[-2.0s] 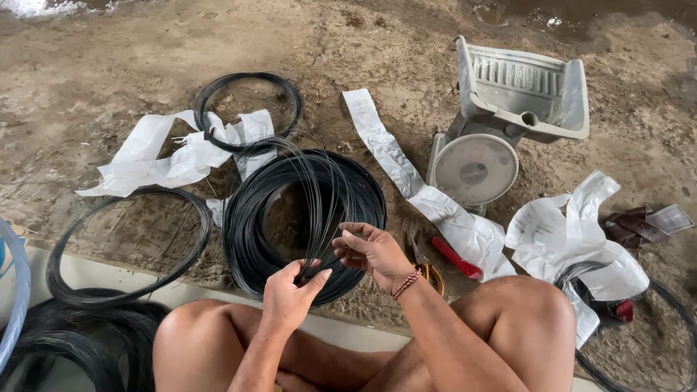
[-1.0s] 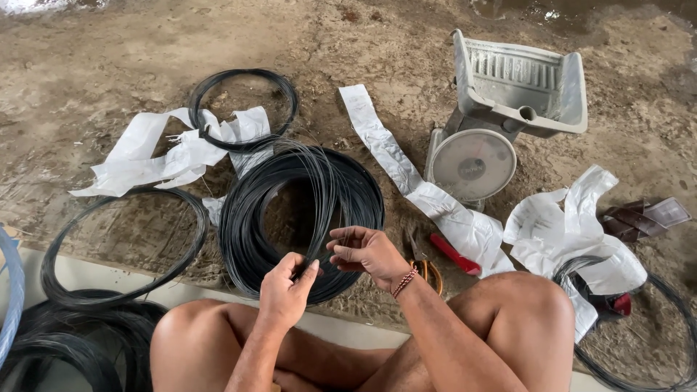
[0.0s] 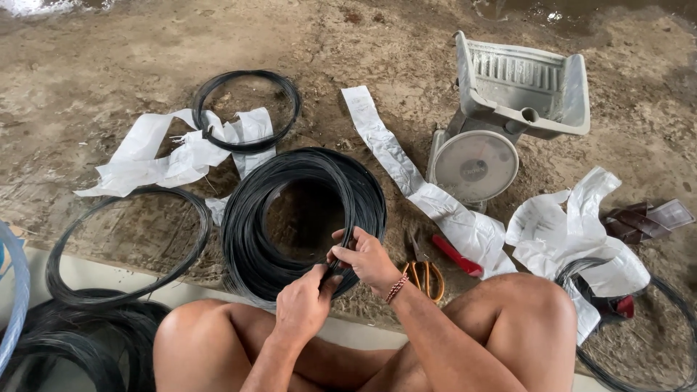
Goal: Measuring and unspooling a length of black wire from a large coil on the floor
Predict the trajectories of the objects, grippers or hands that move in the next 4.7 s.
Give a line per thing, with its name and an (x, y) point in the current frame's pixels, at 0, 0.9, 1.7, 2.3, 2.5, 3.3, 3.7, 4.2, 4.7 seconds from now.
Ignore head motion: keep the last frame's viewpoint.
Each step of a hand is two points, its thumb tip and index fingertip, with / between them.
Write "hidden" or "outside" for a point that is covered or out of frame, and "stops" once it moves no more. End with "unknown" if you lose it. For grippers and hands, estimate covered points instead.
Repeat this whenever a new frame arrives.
small bundle of black wire loops: (292, 223) (256, 204) (284, 225) (291, 225) (294, 226) (283, 216) (288, 205) (274, 198) (271, 200)
left hand: (334, 278)/(327, 277) (239, 279)/(245, 273) (300, 273)/(295, 286) (312, 293)/(308, 304) (333, 288)/(331, 276) (311, 271)/(307, 287) (313, 271)/(310, 283) (295, 273)/(298, 281) (289, 273)/(294, 281)
right hand: (335, 246)/(333, 239) (351, 250)/(367, 246) (366, 207)/(334, 218) (362, 232)/(354, 240) (360, 221)/(353, 232) (362, 214)/(350, 218) (377, 210)/(378, 214) (363, 231)/(377, 227) (359, 229)/(371, 227)

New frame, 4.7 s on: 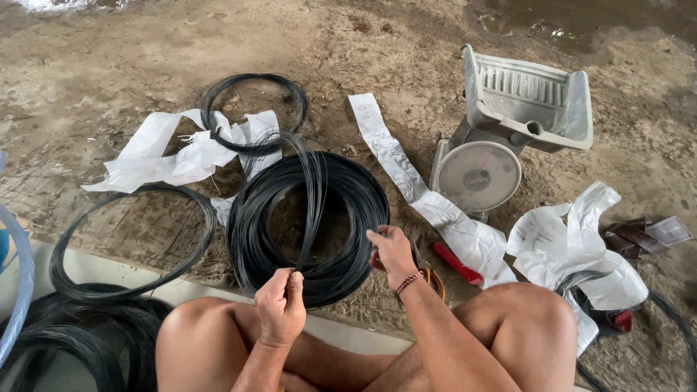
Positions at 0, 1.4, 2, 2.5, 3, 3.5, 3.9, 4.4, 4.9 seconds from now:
small bundle of black wire loops: (281, 201) (292, 228) (357, 170) (360, 167) (292, 211) (309, 186) (297, 201) (325, 173) (259, 214)
left hand: (296, 274)/(301, 283) (319, 283)/(322, 295) (266, 282)/(250, 257) (266, 253)/(260, 238) (261, 256)/(271, 247) (257, 260)/(223, 260) (246, 258)/(222, 265) (261, 251)/(225, 261) (260, 243)/(262, 245)
right hand: (365, 234)/(376, 232) (368, 223)/(371, 226) (368, 221)/(357, 233) (372, 217)/(357, 229) (319, 261)/(320, 268) (327, 237)/(324, 256) (309, 253)/(315, 271) (321, 220)/(327, 244) (304, 256)/(312, 264)

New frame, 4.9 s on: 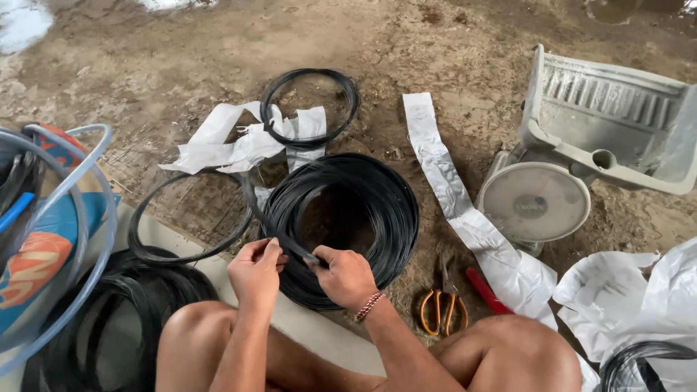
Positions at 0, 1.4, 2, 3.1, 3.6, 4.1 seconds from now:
small bundle of black wire loops: (272, 218) (293, 210) (312, 151) (303, 215) (322, 221) (301, 235)
left hand: (271, 243)/(275, 246) (295, 270)/(289, 259) (288, 268)/(284, 255) (278, 262)/(290, 259) (292, 266)/(292, 249) (290, 267)/(300, 264)
right hand: (309, 263)/(316, 272) (306, 246)/(314, 250) (344, 205)/(344, 220) (317, 257)/(315, 265) (304, 271)/(301, 278) (315, 279)/(302, 270)

